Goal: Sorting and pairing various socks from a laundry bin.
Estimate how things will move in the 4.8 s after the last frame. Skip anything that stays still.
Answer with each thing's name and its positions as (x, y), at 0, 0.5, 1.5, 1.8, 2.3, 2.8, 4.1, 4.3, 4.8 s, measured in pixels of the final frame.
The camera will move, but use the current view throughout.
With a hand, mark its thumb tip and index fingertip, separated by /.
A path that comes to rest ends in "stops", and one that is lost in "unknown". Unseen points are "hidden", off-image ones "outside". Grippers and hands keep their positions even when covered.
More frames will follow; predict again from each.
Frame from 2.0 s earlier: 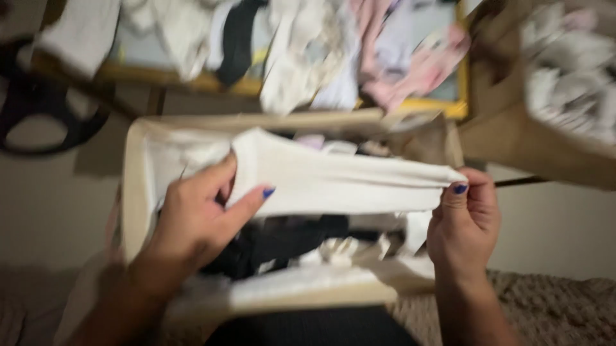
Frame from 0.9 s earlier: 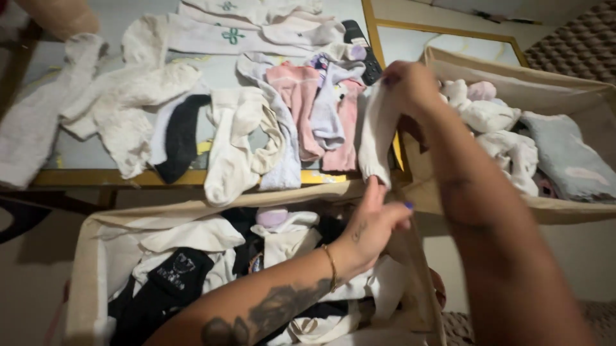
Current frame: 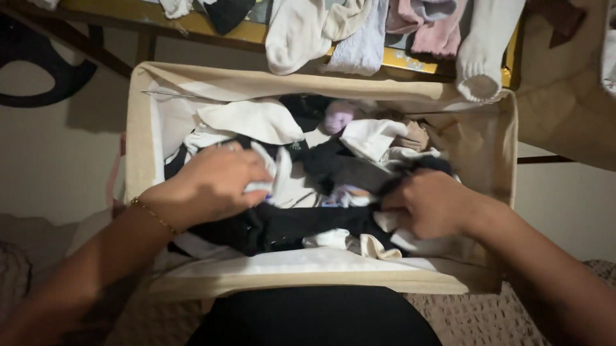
black Adidas sock: (221, 226) (209, 188) (201, 158) (233, 158) (372, 130) (500, 108) (371, 151) (365, 114) (396, 168)
small white sock: hidden hidden (385, 174) (393, 168) (372, 165) (350, 162) hidden hidden hidden
pale lavender frilly sock: hidden hidden hidden hidden (249, 201) (238, 108) stops
left hand: (267, 196)/(271, 183) (209, 163)/(215, 118) (190, 112)/(165, 38) (222, 124)/(219, 47) (285, 164)/(292, 161) (259, 154)/(266, 146) (261, 188)/(303, 142) (198, 121)/(240, 83) (376, 171)/(374, 169)
right hand: (401, 220)/(378, 205) (353, 183)/(337, 160) (405, 169)/(393, 165) (426, 147)/(412, 123) (501, 58)/(517, 42) (553, 157)/(557, 145) (500, 115)/(475, 122) (539, 108)/(513, 109) (399, 193)/(417, 172)

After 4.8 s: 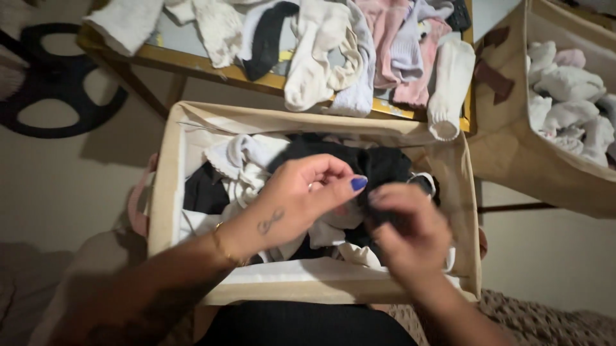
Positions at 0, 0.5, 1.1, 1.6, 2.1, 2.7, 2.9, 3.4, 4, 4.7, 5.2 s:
black Adidas sock: (371, 187) (347, 195) (350, 186) (354, 195) (359, 176) outside outside outside hidden hidden hidden
dark gray sock with green footprint: hidden hidden hidden hidden hidden hidden hidden hidden hidden (291, 180) (355, 153)
left hand: (356, 190)/(355, 191) (340, 194)/(343, 186) (298, 166)/(316, 153) (321, 217)/(340, 171) (321, 176)/(333, 155) outside outside outside (264, 8)/(271, 0) (279, 171)/(291, 147) (283, 127)/(295, 132)
right hand: (376, 214)/(389, 195) (362, 203)/(359, 189) (387, 195)/(362, 175) (383, 207)/(370, 178) (402, 198)/(383, 174) (390, 132)/(381, 115) (426, 150)/(416, 133) (405, 193)/(404, 178) (362, 155)/(358, 148) (322, 170)/(312, 161) (468, 139)/(461, 130)

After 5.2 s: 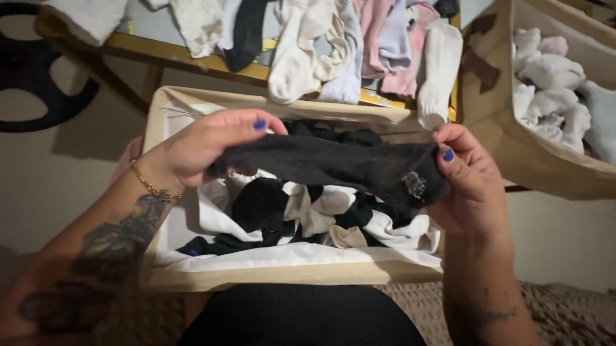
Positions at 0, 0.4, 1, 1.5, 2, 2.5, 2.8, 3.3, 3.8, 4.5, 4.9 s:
dark gray sock with green footprint: (342, 165) (393, 179) (356, 179) (344, 210) (338, 213) (317, 206) (326, 207) (319, 197) (324, 192) (310, 192) (313, 179)
left hand: (270, 141)/(283, 144) (355, 178)/(355, 151) (355, 206)/(361, 201) (308, 199)/(327, 188) (313, 187)/(326, 185) (307, 205)/(306, 194) (294, 198)/(301, 183) (310, 199)/(303, 198) (295, 192)/(295, 176) (296, 191)/(293, 178) (289, 181)/(293, 171)
right hand: (447, 153)/(442, 144) (430, 156)/(426, 147) (365, 206)/(373, 193) (387, 211)/(363, 202) (378, 212)/(367, 186) (327, 230)/(324, 220) (357, 211)/(330, 192) (332, 198)/(322, 191) (350, 200)/(326, 184) (339, 196)/(325, 190) (318, 202)/(318, 188)

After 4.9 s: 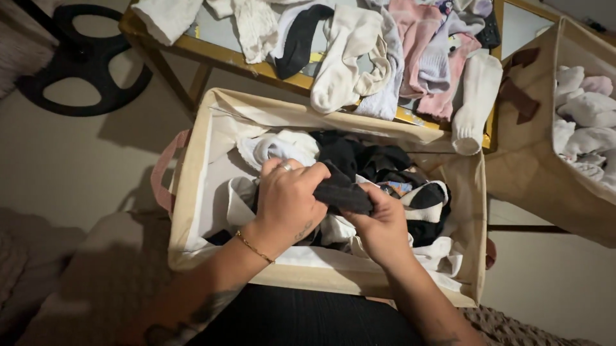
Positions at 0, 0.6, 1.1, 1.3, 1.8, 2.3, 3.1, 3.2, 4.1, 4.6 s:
dark gray sock with green footprint: (341, 192) (361, 207) (324, 211) (342, 224) (351, 203) (390, 195) (391, 177) (373, 175) stops
plain black ankle sock: (280, 198) (280, 198) (280, 198) (280, 198) (280, 198) (280, 198) (279, 197) (277, 196) (307, 187) (389, 111)
left hand: (319, 192)/(324, 183) (333, 200)/(350, 188) (320, 187)/(321, 166) (333, 198)/(336, 173) (338, 237)/(353, 234) (302, 183)/(313, 185) (280, 199)/(270, 190) (262, 185)/(267, 185) (285, 178)/(292, 178) (297, 66)/(306, 53)
right hand: (343, 215)/(344, 201) (389, 209)/(377, 194) (330, 250)/(325, 239) (366, 254)/(344, 234) (433, 196)/(382, 182) (500, 187)/(492, 186) (456, 199)/(477, 191) (412, 205)/(415, 193) (375, 197)/(370, 183) (413, 86)/(400, 74)

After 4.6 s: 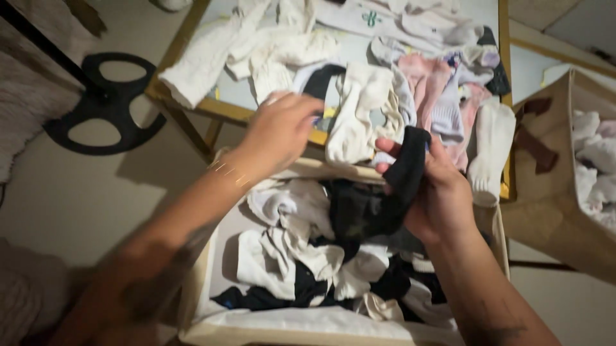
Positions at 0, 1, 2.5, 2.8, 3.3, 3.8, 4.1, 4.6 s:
plain black ankle sock: (404, 178) (327, 131) (327, 131) (340, 78) (337, 87) (338, 67) (338, 72) (339, 147)
black Kidzooona sock: hidden (355, 226) (391, 229) (396, 164) (403, 118) (361, 99) (366, 104) (364, 145)
pale lavender frilly sock: (274, 200) (271, 191) (275, 187) stops
left hand: (312, 122)/(321, 111) (245, 182)/(254, 173) (351, 226)/(354, 224) (346, 108)/(356, 89) (332, 119)/(336, 95) (316, 118)/(337, 88) (324, 110)/(330, 88) (342, 203)/(351, 197)
right hand: (425, 147)/(412, 134) (358, 240)/(353, 215) (418, 214)/(401, 197) (425, 137)/(403, 126) (435, 124)/(394, 118) (385, 90)/(362, 91) (391, 90)/(385, 82) (417, 231)/(425, 201)

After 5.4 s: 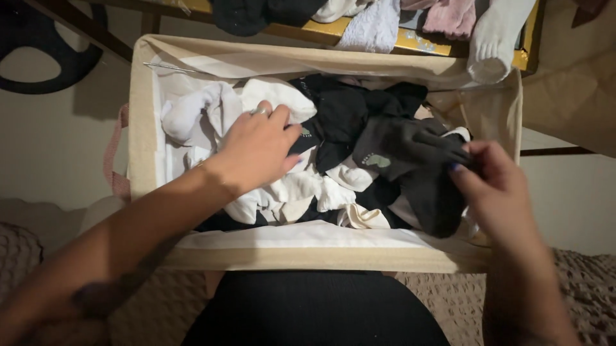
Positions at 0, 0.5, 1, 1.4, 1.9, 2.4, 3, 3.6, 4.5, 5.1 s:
dark gray sock with green footprint: (419, 163) (401, 154) (432, 164) (598, 100) outside (419, 44) (368, 8) (287, 108) (261, 85) (261, 85)
black sock with green footprint: (313, 135) (313, 135) (322, 125) outside (392, 28) (338, 51) (300, 73) (255, 137) (175, 65) (175, 65)
black sock with gray lettering: hidden hidden hidden hidden hidden hidden hidden (435, 181) (468, 162) (358, 111)
crumpled white sock: hidden hidden hidden hidden hidden hidden hidden hidden (418, 167) (319, 109)
left hand: (294, 169)/(294, 140) (281, 130)/(279, 124) (317, 124)/(321, 110) unknown
right hand: (460, 169)/(463, 163) (421, 154)/(425, 126) (437, 152)/(437, 132) outside outside (470, 45)/outside (469, 125)/(445, 83) (464, 150)/(461, 139) (515, 136)/(486, 120) (386, 173)/(388, 149)

